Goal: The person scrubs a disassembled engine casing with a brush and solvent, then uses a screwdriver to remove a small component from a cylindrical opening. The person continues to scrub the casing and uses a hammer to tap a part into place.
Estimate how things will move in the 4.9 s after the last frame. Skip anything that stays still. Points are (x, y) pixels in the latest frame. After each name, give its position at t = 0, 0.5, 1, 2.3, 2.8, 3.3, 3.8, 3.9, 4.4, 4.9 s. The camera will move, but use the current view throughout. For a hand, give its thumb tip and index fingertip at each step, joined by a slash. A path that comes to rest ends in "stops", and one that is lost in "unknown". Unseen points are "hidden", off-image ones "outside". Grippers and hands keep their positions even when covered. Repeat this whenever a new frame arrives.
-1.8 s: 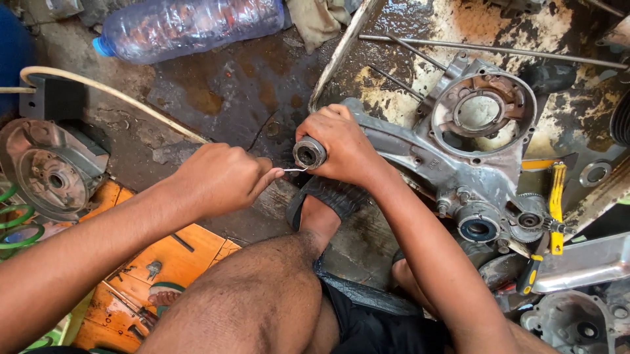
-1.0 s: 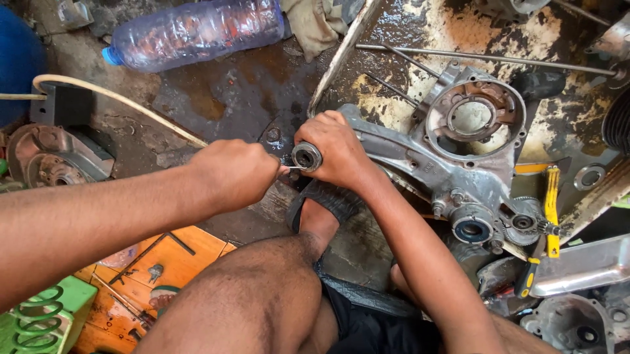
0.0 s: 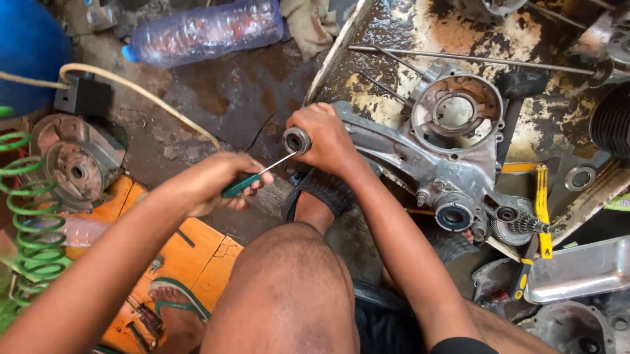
green-handled screwdriver: (258, 175) (264, 171) (268, 166) (274, 172) (278, 173) (282, 171) (282, 167) (283, 166) (282, 164) (270, 170)
left hand: (260, 168)/(265, 180) (263, 164)/(248, 189) (270, 170)/(249, 178) (271, 174)/(271, 201) (276, 174)/(275, 196) (278, 169)/(276, 194) (282, 163)/(276, 190) (283, 162)/(278, 188) (278, 163)/(280, 185) (270, 174)/(271, 187)
right hand: (287, 153)/(289, 129) (287, 151)/(290, 128) (292, 152)/(292, 130) (286, 149)/(292, 128) (287, 149)/(293, 129) (286, 148)/(294, 130) (289, 150)/(295, 131) (290, 149)/(295, 130) (300, 154)/(298, 131) (300, 155)/(296, 130)

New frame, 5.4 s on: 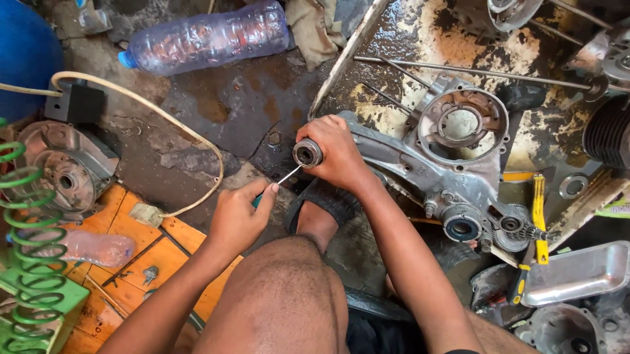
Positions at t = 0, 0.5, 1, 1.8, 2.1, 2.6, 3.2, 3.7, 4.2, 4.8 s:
green-handled screwdriver: (275, 186) (280, 187) (278, 185) (283, 179) (281, 180) (282, 177) stops
left hand: (271, 185)/(269, 205) (277, 190)/(278, 204) (278, 189)/(276, 202) (282, 181)/(283, 196) (277, 180)/(275, 201) (277, 176)/(267, 196) (282, 175)/(278, 189) (283, 172)/(280, 189) (288, 171)/(283, 189) (300, 178)/(295, 180)

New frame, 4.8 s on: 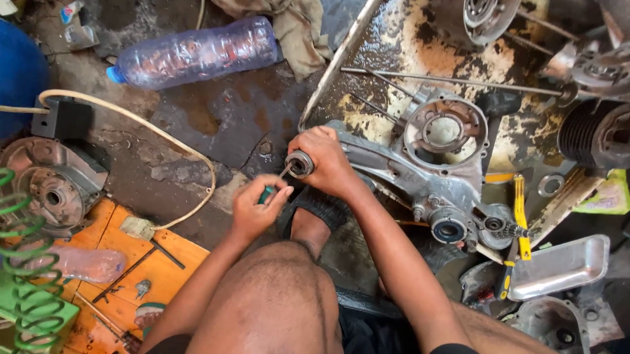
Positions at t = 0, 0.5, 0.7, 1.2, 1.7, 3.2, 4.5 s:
green-handled screwdriver: (275, 184) (294, 172) (299, 174) (308, 182) (288, 158) (332, 181) (311, 183)
silver engine casing with long arm: (427, 167) (430, 168) (429, 168) (428, 168) (430, 171) (411, 161) (398, 162)
left hand: (290, 188)/(285, 190) (299, 174)/(299, 170) (298, 174)/(296, 170) (305, 180)/(299, 171) (282, 168)/(291, 168) (299, 164)/(295, 162) (298, 179)/(291, 147)
right hand: (290, 172)/(292, 153) (288, 173)/(292, 151) (285, 173)/(291, 151) (287, 173)/(292, 153) (298, 183)/(291, 150) (329, 182)/(317, 180) (328, 196)/(311, 182)

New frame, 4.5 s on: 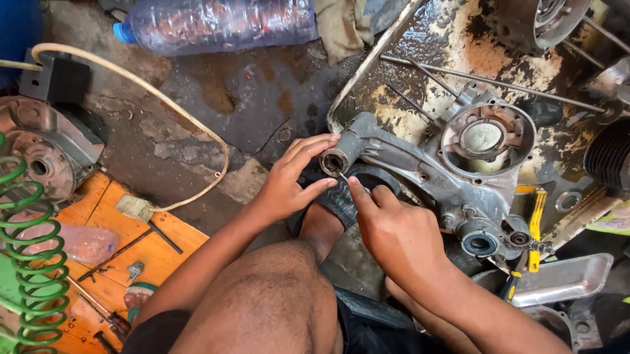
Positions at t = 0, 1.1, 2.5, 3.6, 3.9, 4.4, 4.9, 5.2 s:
silver engine casing with long arm: (460, 174) (466, 180) (459, 184) (450, 190) (446, 189) (443, 185) (453, 189) (458, 188)
left hand: (338, 179)/(335, 142) (346, 179)/(340, 143) (360, 187)/(357, 150) (362, 180)/(354, 162) (361, 174)/(352, 162) (358, 169)/(353, 160) (363, 169)/(359, 157) (366, 167)/(361, 154)
right hand: (371, 202)/(353, 184) (369, 181)/(371, 180) (375, 183)/(380, 192) (359, 185)/(365, 197) (361, 190)/(363, 195) (358, 195)/(358, 192) (363, 193)/(368, 201) (360, 192)/(367, 210)

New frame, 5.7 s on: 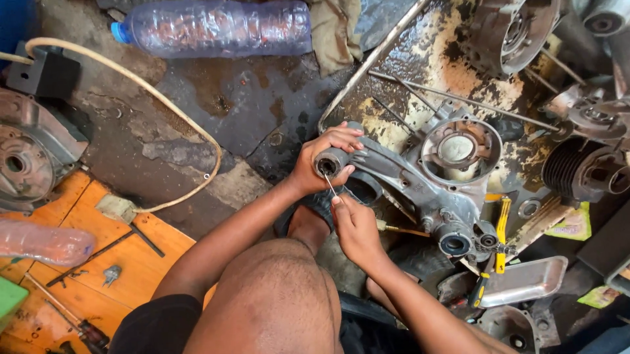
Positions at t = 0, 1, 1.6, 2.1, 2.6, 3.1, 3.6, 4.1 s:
green-handled screwdriver: (337, 198) (332, 211) (319, 208) (320, 200) (318, 195) (323, 191) (327, 188) (313, 214)
left hand: (358, 167)/(352, 155) (352, 166)/(350, 156) (352, 185)/(355, 162) (354, 178)/(353, 160) (351, 167)/(351, 156) (355, 169)/(350, 157) (356, 171)/(351, 156) (309, 223)/(313, 228)
right hand: (338, 199)/(336, 223) (326, 212)/(330, 222) (323, 202)/(321, 223) (315, 198)/(311, 221) (315, 193)/(305, 214) (323, 188)/(311, 214) (328, 184)/(317, 213) (320, 184)/(326, 208)

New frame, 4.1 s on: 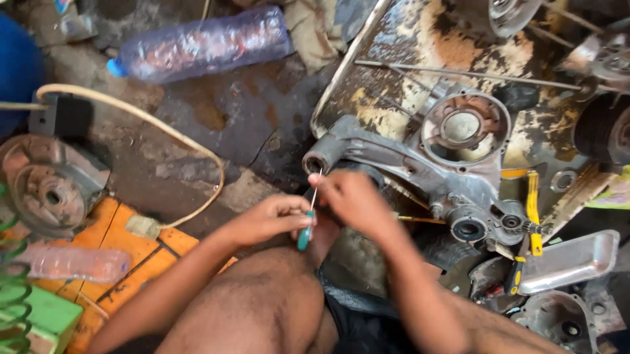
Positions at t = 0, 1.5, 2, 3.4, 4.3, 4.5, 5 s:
green-handled screwdriver: (311, 211) (298, 195) (311, 189) (322, 181) (285, 171) (297, 147) (315, 150)
silver engine casing with long arm: (445, 167) (458, 155) (462, 157) (460, 166) (452, 162) (453, 165) (455, 169)
left hand: (307, 221)/(315, 225) (273, 185)/(294, 195) (288, 179)/(310, 192) (321, 170)/(324, 196) (323, 170)/(304, 148) (326, 163)/(313, 139) (324, 162)/(310, 142)
right hand: (312, 180)/(323, 203) (310, 176)/(308, 149) (312, 168)/(312, 140) (310, 170)/(313, 138) (310, 177)/(312, 146) (310, 173)/(311, 143) (314, 167)/(313, 143)

